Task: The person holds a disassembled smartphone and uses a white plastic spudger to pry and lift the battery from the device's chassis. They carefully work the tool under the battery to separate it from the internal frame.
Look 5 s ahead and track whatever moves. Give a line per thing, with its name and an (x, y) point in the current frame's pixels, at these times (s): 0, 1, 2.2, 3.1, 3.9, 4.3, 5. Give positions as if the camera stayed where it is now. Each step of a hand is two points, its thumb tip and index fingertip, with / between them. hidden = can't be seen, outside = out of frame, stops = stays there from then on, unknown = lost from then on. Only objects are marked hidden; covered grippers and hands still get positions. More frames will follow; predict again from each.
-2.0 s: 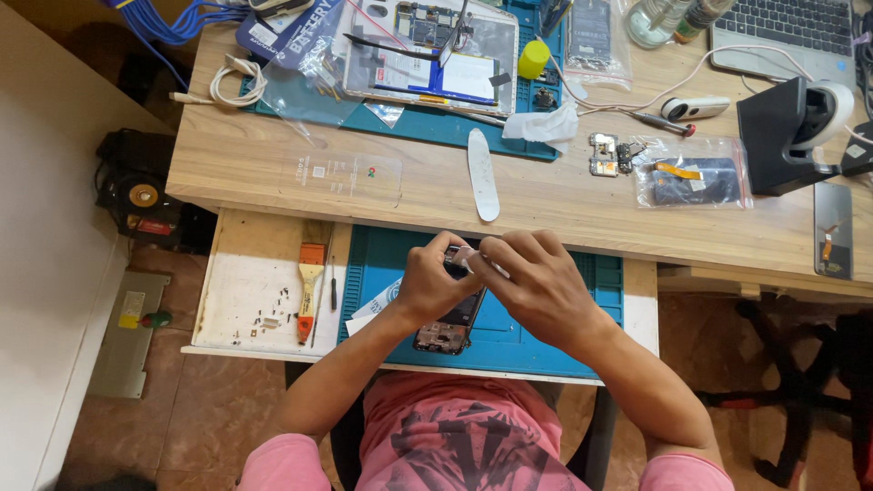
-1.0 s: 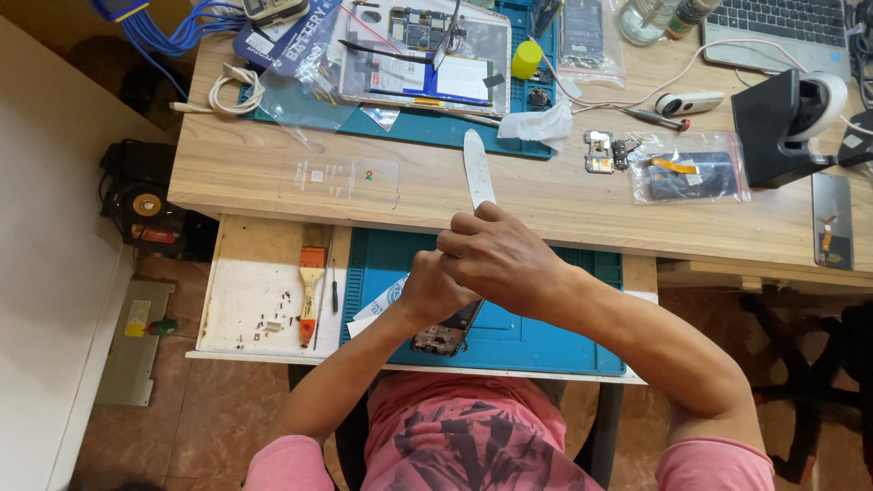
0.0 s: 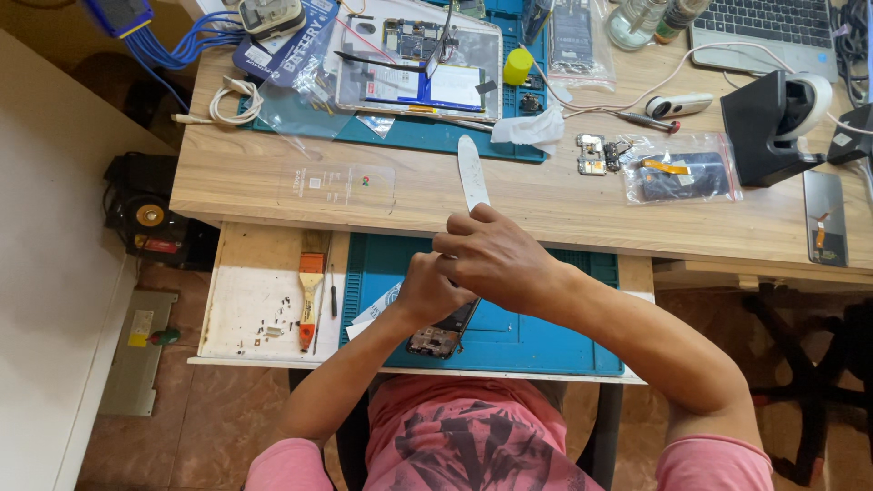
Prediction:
disassembled smartphone: (446, 322) (444, 296) (449, 297) (446, 295) (466, 298) (462, 296) (467, 281)
small clear dropper bottle: hidden (511, 254) hidden (535, 199) stops
white notched plastic card: hidden (459, 249) (457, 250) (454, 244) (480, 251) (476, 245) (499, 236)
left hand: (486, 267)/(465, 266) (461, 261)/(453, 250) (461, 262)/(457, 250) (457, 250)/(455, 245) (471, 255)/(480, 254) (467, 244)/(477, 251) (459, 239)/(494, 243)
right hand: (467, 264)/(458, 273) (515, 261)/(508, 241) (502, 245)/(493, 255) (532, 208)/(540, 189) (488, 254)/(491, 256) (482, 251)/(486, 250) (507, 244)/(505, 243)

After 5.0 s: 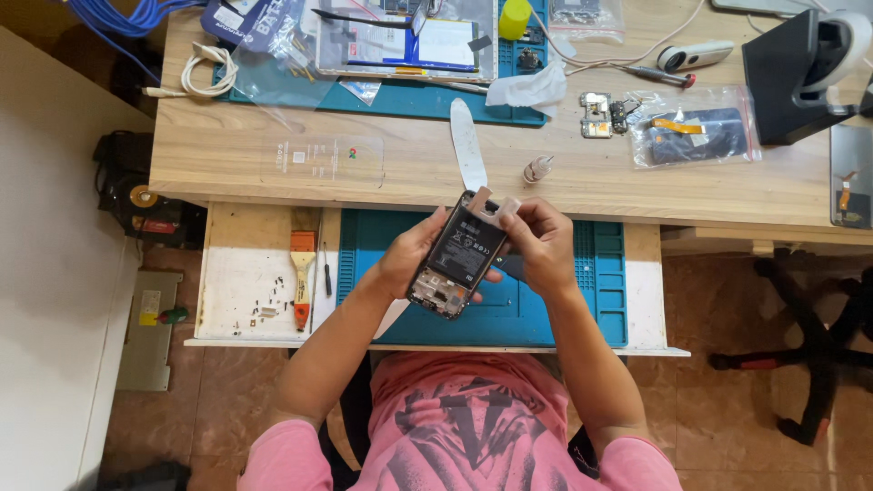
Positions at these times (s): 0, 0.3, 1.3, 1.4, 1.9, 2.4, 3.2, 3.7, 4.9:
disassembled smartphone: (461, 255) (467, 266) (470, 268) (469, 269) (470, 271) (466, 280) (423, 217) (406, 210) (456, 257)
white notched plastic card: (495, 206) (500, 230) (507, 230) (508, 235) (505, 235) (508, 247) (591, 176) stops
white oblong plastic spudger: (468, 145) (468, 145) (468, 145) (468, 145) (468, 145) (468, 145) (468, 145) (474, 194) (504, 231)
left hand: (452, 211)/(490, 214) (467, 232)/(501, 233) (466, 226)/(502, 238) (471, 231)/(503, 244) (477, 234)/(506, 248) (481, 246)/(508, 261) (376, 172)/(432, 176) (351, 170)/(409, 168) (433, 210)/(492, 221)
right hand: (505, 215)/(503, 214) (498, 231)/(498, 230) (502, 232)/(509, 231) (509, 232)/(510, 235) (502, 234)/(501, 235) (504, 242)/(506, 231) (599, 163)/(629, 148) (477, 222)/(471, 218) (516, 228)/(508, 227)

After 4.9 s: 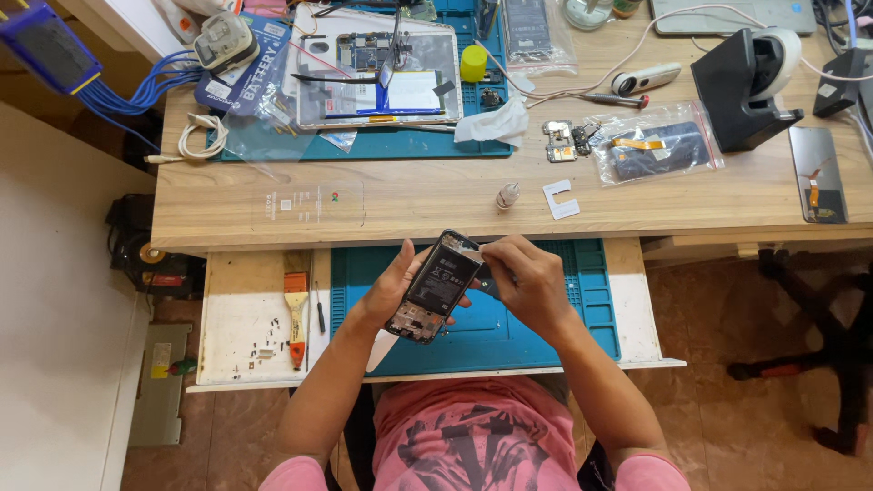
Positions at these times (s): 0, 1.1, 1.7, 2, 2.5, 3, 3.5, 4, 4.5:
disassembled smartphone: (435, 285) (443, 299) (444, 304) (446, 305) (448, 310) stops
white oblong plastic spudger: (477, 256) hidden (479, 274) (478, 274) (484, 284) (485, 283) (486, 282) stops
left hand: (408, 243)/(467, 248) (438, 260)/(483, 270) (444, 260)/(489, 286) (444, 258)/(489, 283) (447, 263)/(494, 293) (463, 268)/(497, 313) (460, 266)/(498, 311) (456, 263)/(502, 299) (443, 259)/(497, 287)
right hand: (489, 253)/(480, 252) (479, 264)/(473, 268) (488, 270)/(484, 272) (484, 273)/(480, 270) (487, 279)/(484, 283) (481, 285)/(484, 290) (485, 279)/(484, 282) (488, 275)/(487, 278) (487, 275)/(488, 273)

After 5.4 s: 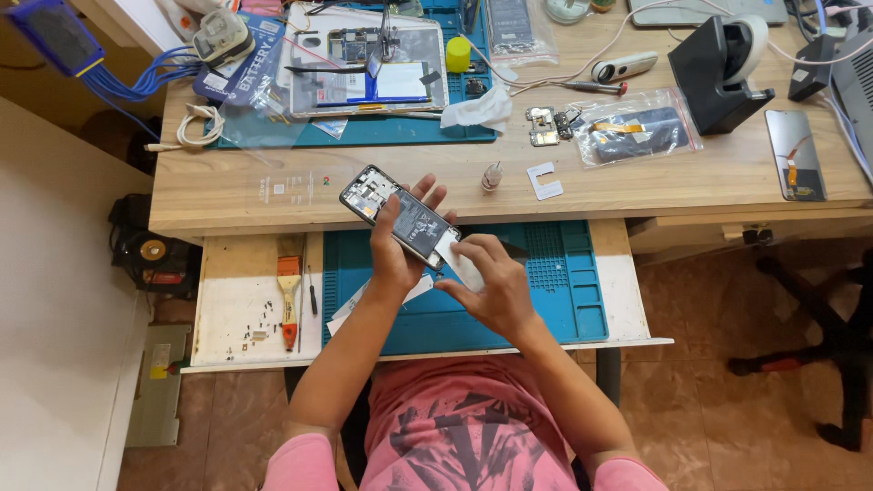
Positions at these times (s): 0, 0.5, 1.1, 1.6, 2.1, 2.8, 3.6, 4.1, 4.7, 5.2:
disassembled smartphone: (404, 218) (407, 210) (413, 216) (419, 217) (406, 215) (420, 224) stops
white oblong plastic spudger: (460, 261) (451, 246) (454, 250) (453, 257) (464, 257) (462, 289) (464, 293) (462, 294) (459, 288) (453, 278)
left hand: (391, 198)/(409, 185) (403, 190)/(415, 173) (409, 195)/(427, 182) (415, 196)/(437, 185) (396, 198)/(420, 180) (406, 219)/(448, 195) (399, 220)/(446, 197) (403, 222)/(450, 198) (395, 219)/(442, 196) (384, 224)/(445, 198)
right hand: (438, 276)/(453, 240) (448, 257)/(446, 249) (466, 254)/(456, 255) (460, 262)/(451, 260) (458, 265)/(461, 234) (446, 261)/(452, 258) (443, 268)/(446, 264) (446, 266)/(447, 260) (441, 262)/(444, 261) (452, 262)/(451, 262)

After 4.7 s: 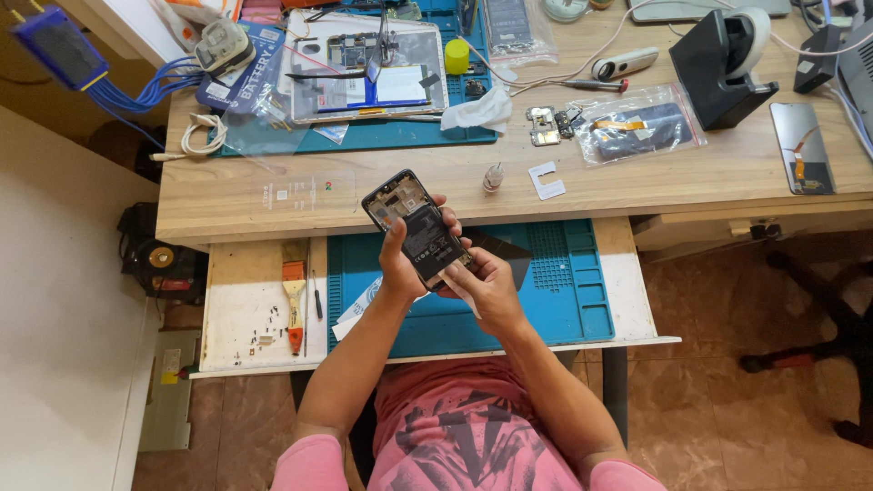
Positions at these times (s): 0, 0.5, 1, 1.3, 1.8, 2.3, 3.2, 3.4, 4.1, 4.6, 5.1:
disassembled smartphone: (419, 230) (423, 231) (417, 232) (419, 234) (423, 233) (405, 233) (401, 235) (402, 237) (412, 241) stops
white oblong plastic spudger: (461, 289) (456, 279) (455, 280) (455, 282) (458, 280) (453, 271) (453, 267) (450, 267) (451, 267) (454, 265) (457, 263)
left hand: (395, 222)/(442, 198) (385, 227)/(445, 200) (375, 229)/(439, 197) (374, 233)/(437, 200) (376, 234)/(443, 200) (362, 238)/(424, 198) (357, 237)/(416, 199) (368, 245)/(421, 202) (392, 265)/(429, 209) (386, 256)/(424, 211) (389, 257)/(427, 212)
right hand: (443, 264)/(446, 263) (454, 264)/(453, 264) (448, 264)/(448, 257) (447, 267)/(449, 257) (462, 260)/(458, 251) (446, 270)/(456, 295) (459, 265)/(452, 284) (447, 268)/(452, 288) (454, 260)/(450, 278) (458, 256)/(450, 273) (462, 254)/(453, 273)

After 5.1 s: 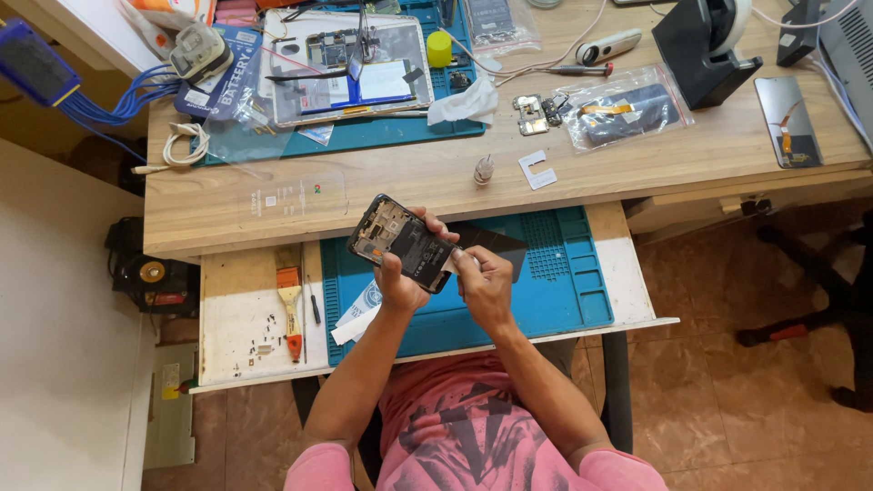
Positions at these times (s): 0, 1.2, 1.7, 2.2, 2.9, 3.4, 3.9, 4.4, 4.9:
disassembled smartphone: (404, 244) (386, 238) (397, 240) (391, 239) (398, 239) (402, 236) (403, 236) (384, 232) (274, 246)
white oblong plastic spudger: (454, 262) (448, 270) (453, 266) (450, 261) (451, 270) (456, 272) (456, 269) (449, 270) (376, 286)
left hand: (386, 260)/(421, 212) (359, 249)/(392, 200) (376, 253)/(404, 205) (370, 249)/(397, 202) (380, 256)/(405, 203) (369, 239)/(411, 200) (377, 241)/(413, 202) (354, 235)/(392, 196) (209, 261)/(267, 199)
right hand: (459, 252)/(450, 271) (445, 269)/(444, 289) (451, 261)/(446, 260) (442, 259)/(440, 254) (444, 266)/(446, 267) (449, 270)/(452, 271) (449, 264)/(451, 266) (467, 257)/(443, 239) (456, 356)/(476, 361)

